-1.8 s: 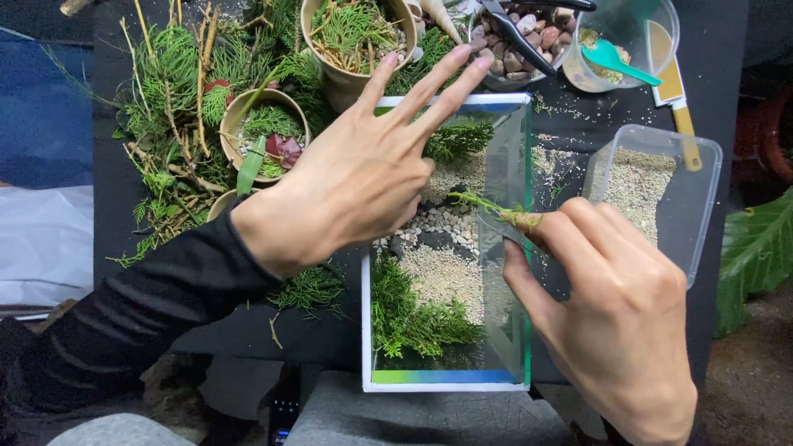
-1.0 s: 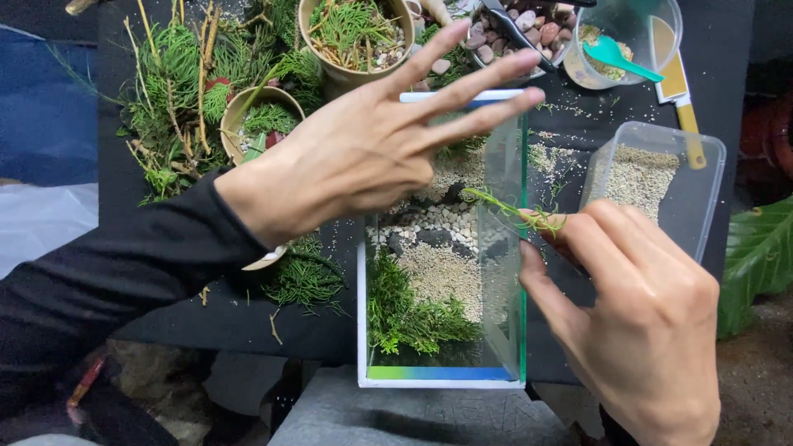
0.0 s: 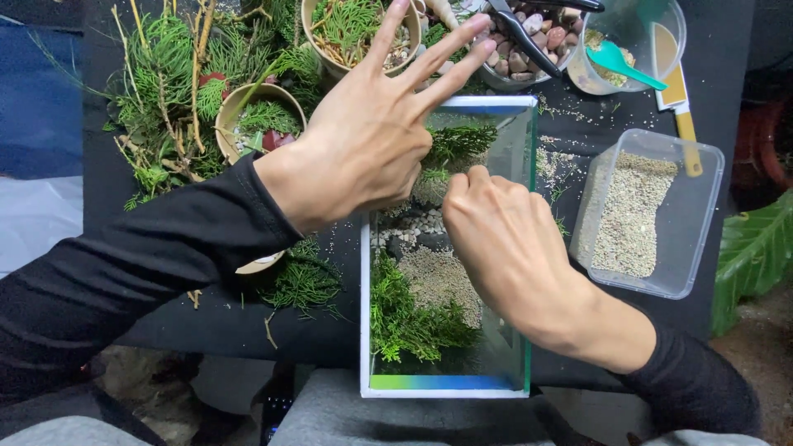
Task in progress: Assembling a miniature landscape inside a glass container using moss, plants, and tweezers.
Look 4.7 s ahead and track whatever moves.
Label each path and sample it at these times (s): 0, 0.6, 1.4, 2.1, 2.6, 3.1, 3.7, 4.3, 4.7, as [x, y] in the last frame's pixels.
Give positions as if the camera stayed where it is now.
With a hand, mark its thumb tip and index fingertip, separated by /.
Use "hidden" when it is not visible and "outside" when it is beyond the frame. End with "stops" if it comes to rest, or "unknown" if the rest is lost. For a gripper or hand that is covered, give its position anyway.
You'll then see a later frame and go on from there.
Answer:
left hand: [423, 153]/[394, 146] [420, 162]/[382, 167] [418, 159]/[378, 161] [422, 159]/[378, 154] stops
right hand: [501, 212]/[473, 207] [497, 217]/[472, 211] [472, 188]/[462, 196] [478, 179]/[459, 184] [472, 177]/[455, 184] [478, 190]/[453, 186] [460, 174]/[452, 186] [459, 171]/[458, 188] [463, 168]/[462, 189]

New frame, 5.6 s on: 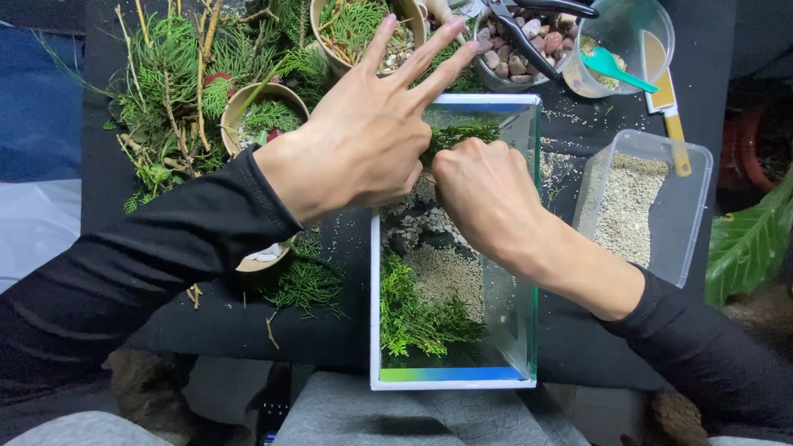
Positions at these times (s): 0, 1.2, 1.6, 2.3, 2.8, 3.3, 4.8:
left hand: [420, 156]/[379, 159] [421, 157]/[382, 157] [422, 156]/[381, 160] [416, 159]/[389, 152] [431, 137]/[406, 115] [414, 138]/[405, 92] [400, 145]/[365, 129]
right hand: [466, 171]/[470, 191] [465, 169]/[466, 189] [465, 168]/[467, 191] [484, 182]/[475, 197] [502, 201]/[485, 205] [480, 175]/[476, 190] [476, 118]/[494, 74]

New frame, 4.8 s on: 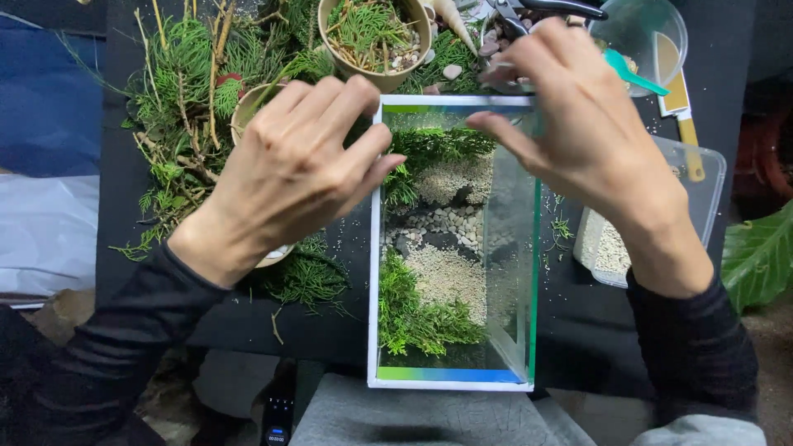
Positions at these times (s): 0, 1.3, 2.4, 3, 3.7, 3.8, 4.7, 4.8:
rectangular glass tank with white rim: [455, 243] [468, 188] stops
metal tweezers: hidden hidden hidden [470, 175] [472, 179] [469, 181] outside outside
left hand: [399, 150]/[365, 134] [352, 154]/[354, 119] [245, 194]/[225, 180] [219, 222]/[212, 214] [237, 176]/[225, 165] [251, 160]/[237, 149] [275, 162]/[270, 146] [279, 156]/[272, 139]
right hand: [476, 123]/[495, 80] [595, 139]/[621, 176] [516, 159]/[492, 139] [477, 187]/[463, 167] [475, 195]/[455, 174] [475, 196]/[453, 174] [422, 9]/[429, 15] [411, 8]/[407, 23]

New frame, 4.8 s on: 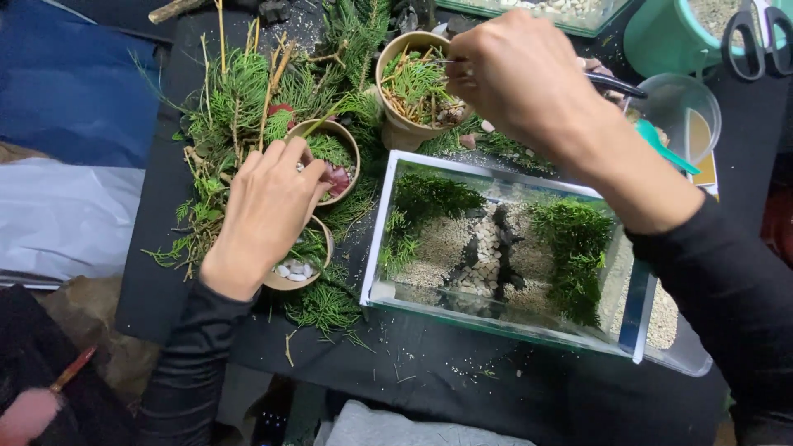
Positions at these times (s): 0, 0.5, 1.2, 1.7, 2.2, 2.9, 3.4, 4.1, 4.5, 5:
metal tweezers: [446, 61] [450, 59] [533, 144] [537, 157] [530, 176] [544, 207] [548, 213] [521, 206] hidden hidden
tiny green leaf sprig: hidden hidden [476, 165] [474, 181] [474, 184] [474, 192] [474, 193] [473, 193] hidden hidden
left hand: [321, 188]/[317, 171] [366, 155]/[352, 143] [483, 192]/[456, 165] [475, 185]/[458, 169] [466, 182]/[457, 170] [468, 181]/[457, 177] [463, 182]/[456, 180] [461, 184]/[455, 181] [474, 198]/[455, 169] [408, 238]/[418, 241]
right hand: [468, 72]/[461, 84] [438, 82]/[454, 79] [483, 169]/[484, 168] [484, 177]/[483, 180] [490, 189]/[482, 174] [548, 228]/[524, 195] [530, 221]/[518, 187] [526, 214]/[509, 186] [552, 229]/[539, 197] [530, 268]/[531, 270]

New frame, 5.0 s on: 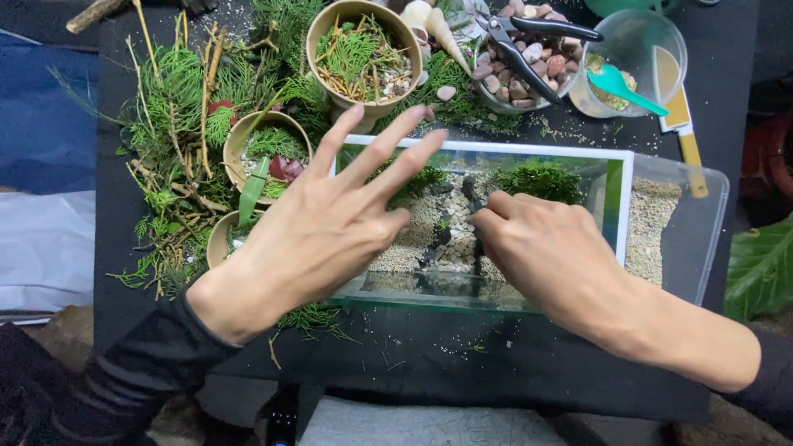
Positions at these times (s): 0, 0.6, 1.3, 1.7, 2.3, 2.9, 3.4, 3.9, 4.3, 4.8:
left hand: [366, 222]/[377, 224] [365, 190]/[368, 221] [373, 182]/[368, 209] [365, 186]/[369, 202] [373, 183]/[370, 203] stops
right hand: [502, 235]/[503, 237] [490, 213]/[485, 219] [477, 201]/[476, 211] [480, 205]/[471, 209] [476, 207]/[469, 212] [456, 202]/[470, 216] [471, 203]/[468, 218] [469, 205]/[467, 217] [460, 203]/[468, 219] [459, 204]/[471, 220]

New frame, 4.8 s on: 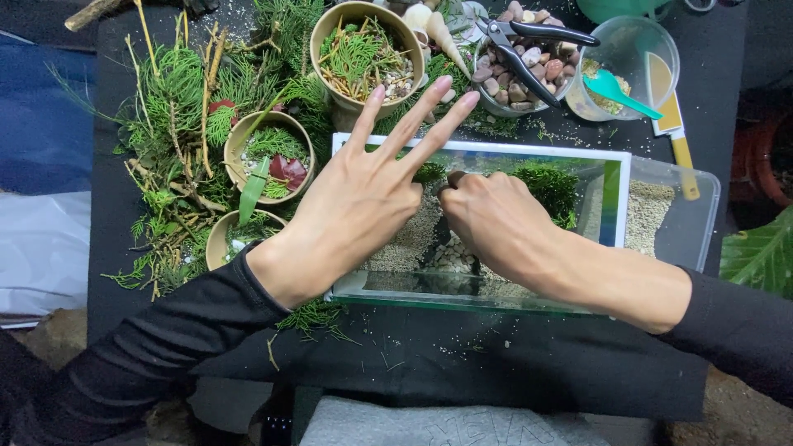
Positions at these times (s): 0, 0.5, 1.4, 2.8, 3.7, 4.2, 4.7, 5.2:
right hand: [458, 204]/[470, 220] [455, 201]/[473, 215] [458, 199]/[473, 211] [452, 201]/[463, 213] stops

